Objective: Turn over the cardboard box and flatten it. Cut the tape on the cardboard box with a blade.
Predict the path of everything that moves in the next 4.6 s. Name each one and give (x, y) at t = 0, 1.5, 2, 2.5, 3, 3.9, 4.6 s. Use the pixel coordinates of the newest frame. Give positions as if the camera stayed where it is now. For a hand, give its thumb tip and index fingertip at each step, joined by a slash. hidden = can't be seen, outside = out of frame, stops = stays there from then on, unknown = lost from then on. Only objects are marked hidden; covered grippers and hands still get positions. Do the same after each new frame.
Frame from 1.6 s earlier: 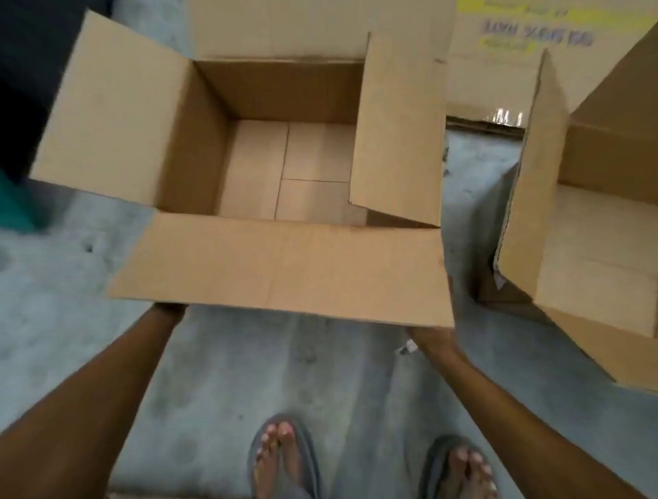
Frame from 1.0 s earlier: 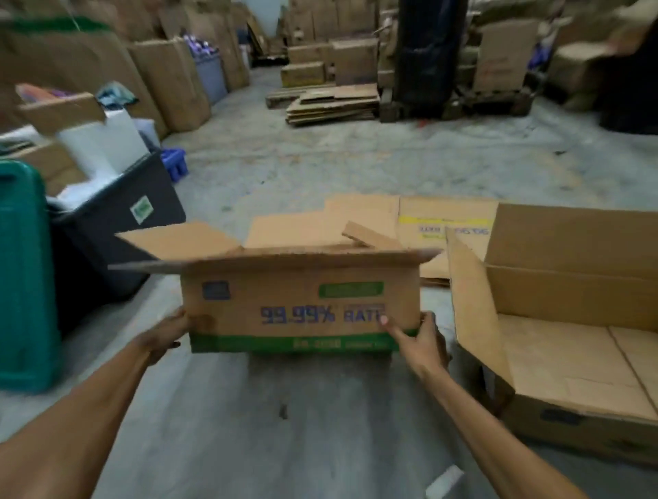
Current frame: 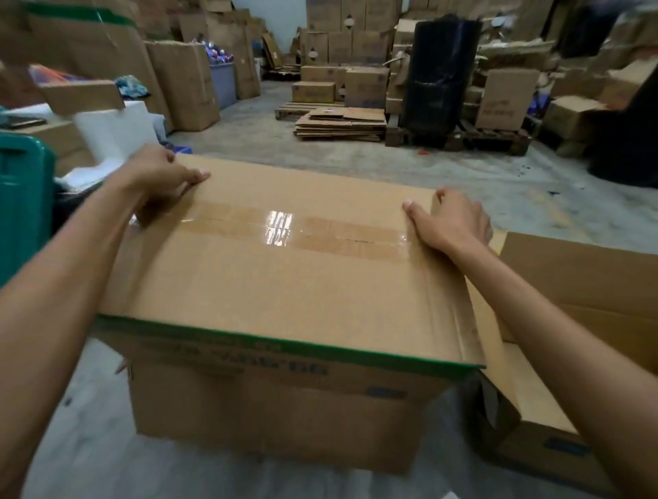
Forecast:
cardboard box with green stripe: (288, 298) (303, 362) stops
small blade with white handle: (450, 496) hidden outside (374, 335) (225, 255) (271, 261) (163, 311)
left hand: (212, 170)/(187, 177) (286, 304)/(273, 287) (285, 305)/(273, 287) (259, 318)/(245, 301) (220, 334)/(190, 358) (201, 324)/(181, 338) (167, 352)/(174, 353)
right hand: (411, 197)/(441, 199) outside/(429, 491) outside (390, 330)/(389, 333) (227, 257)/(239, 243) (280, 259)/(275, 264) (166, 307)/(164, 318)

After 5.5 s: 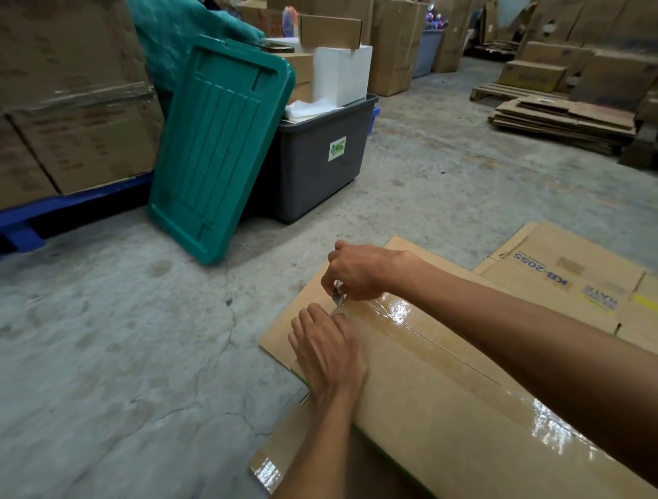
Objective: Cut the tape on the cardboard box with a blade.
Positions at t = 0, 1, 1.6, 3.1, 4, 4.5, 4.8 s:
small blade with white handle: (338, 292) (363, 263) (337, 288) (351, 270) (352, 281) (356, 274) (352, 278)
left hand: (331, 317)/(333, 319) (345, 304)/(339, 320) (330, 319)/(334, 322) (349, 306)/(340, 320) (344, 306)/(338, 320) stops
right hand: (336, 291)/(330, 296) (361, 260)/(354, 266) (335, 283)/(327, 290) (350, 273)/(342, 276) (346, 277)/(347, 289) (358, 264)/(350, 276) (351, 269)/(345, 280)

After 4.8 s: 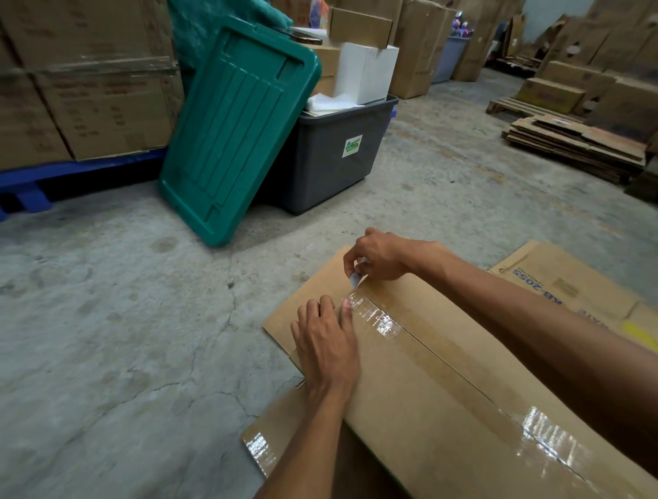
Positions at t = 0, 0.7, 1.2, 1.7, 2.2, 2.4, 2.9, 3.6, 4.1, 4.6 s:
small blade with white handle: (357, 275) (363, 269) (367, 266) (364, 267) (359, 272) (361, 252) (350, 276) (370, 263) (359, 258) (386, 274)
left hand: (343, 300)/(338, 315) (345, 301)/(339, 316) (345, 301)/(339, 315) (344, 298)/(337, 312) (340, 298)/(334, 310) (341, 299)/(334, 312) (333, 306)/(336, 319) (337, 299)/(339, 315) (360, 289)/(352, 299) (380, 289)/(365, 303)
right hand: (357, 265)/(350, 276) (360, 264)/(354, 272) (363, 261)/(358, 272) (367, 259)/(358, 272) (361, 258)/(355, 275) (363, 244)/(356, 254) (347, 277)/(346, 287) (361, 272)/(359, 281) (358, 251)/(354, 252) (402, 267)/(389, 263)

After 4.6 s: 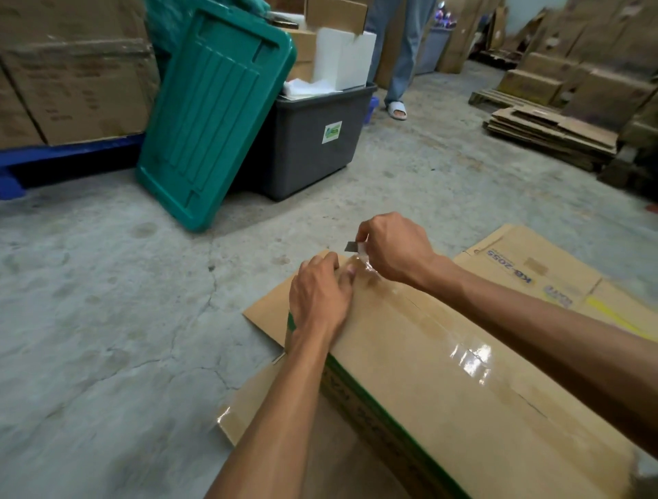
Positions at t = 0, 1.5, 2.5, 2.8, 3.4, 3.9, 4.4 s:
small blade with white handle: (357, 248) (372, 288) (421, 338) (442, 353) (503, 396) (510, 402) (537, 423)
left hand: (350, 261)/(336, 275) (318, 260)/(306, 279) (368, 278)/(361, 253) (367, 279)/(362, 255) (368, 280)/(362, 257) (447, 331)/(435, 297) (449, 332)/(440, 299)
right hand: (371, 240)/(360, 238) (383, 281)/(386, 288) (433, 327)/(430, 332) (451, 349)/(446, 350) (513, 398)/(508, 397) (521, 396)/(514, 394) (546, 412)/(530, 408)

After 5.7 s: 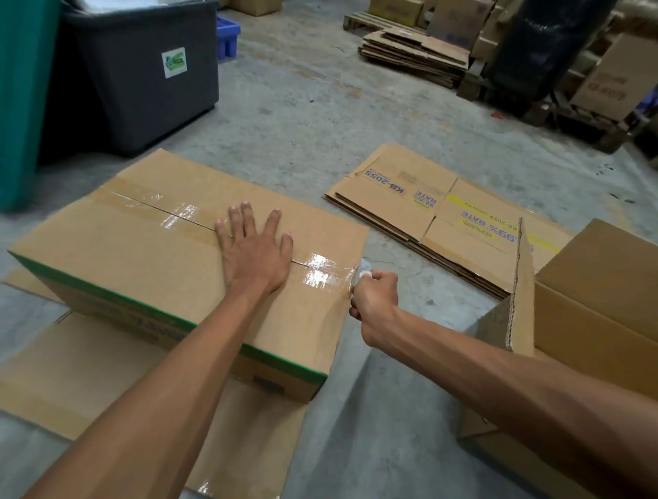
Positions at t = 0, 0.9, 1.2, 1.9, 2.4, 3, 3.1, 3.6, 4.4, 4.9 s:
small blade with white handle: (362, 273) (364, 277) (364, 277) (373, 273) (369, 271) (367, 267) (367, 266) (364, 269) (363, 280) (359, 288)
left hand: (284, 233)/(274, 207) (284, 233)/(273, 206) (285, 234)/(273, 207) (338, 266)/(314, 226) (354, 303)/(348, 254) (354, 303)/(334, 280) (355, 304)/(335, 281) (319, 259)/(319, 233) (317, 255)/(319, 228) (318, 254)/(319, 227)
right hand: (368, 279)/(366, 276) (370, 282)/(369, 284) (370, 278)/(370, 281) (377, 280)/(375, 279) (374, 279)/(371, 275) (371, 273)/(368, 271) (372, 272)/(370, 270) (367, 273)/(368, 277) (367, 283)/(369, 290) (364, 289)/(368, 298)

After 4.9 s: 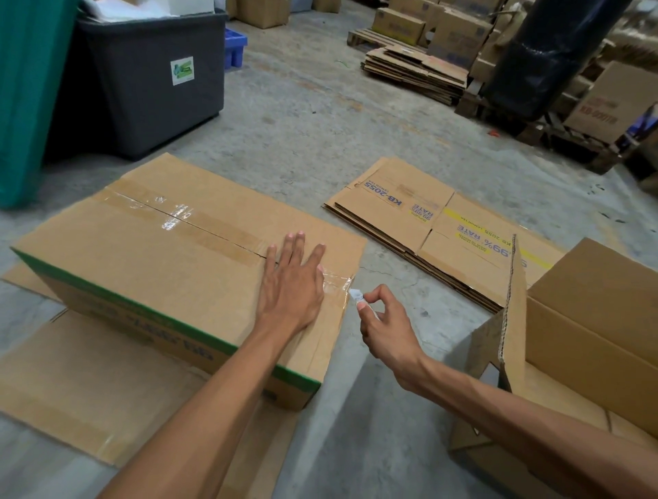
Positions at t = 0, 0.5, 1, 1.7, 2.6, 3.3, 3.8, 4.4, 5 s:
small blade with white handle: (357, 297) (361, 313) (376, 299) (366, 314) (362, 338) (353, 318) (351, 300) (356, 291) (381, 364)
left hand: (318, 263)/(319, 237) (319, 263)/(321, 239) (350, 329)/(319, 257) (348, 327)/(314, 268) (349, 334)/(309, 285) (348, 340)/(311, 270) (342, 320)/(316, 256) (340, 315)/(317, 256) (332, 288)/(323, 251)
right hand: (362, 299)/(365, 308) (363, 313)/(365, 322) (381, 301)/(379, 302) (370, 316)/(371, 318) (355, 334)/(357, 338) (354, 316)/(354, 318) (355, 302)/(358, 302) (357, 290)/(364, 291) (381, 379)/(388, 359)

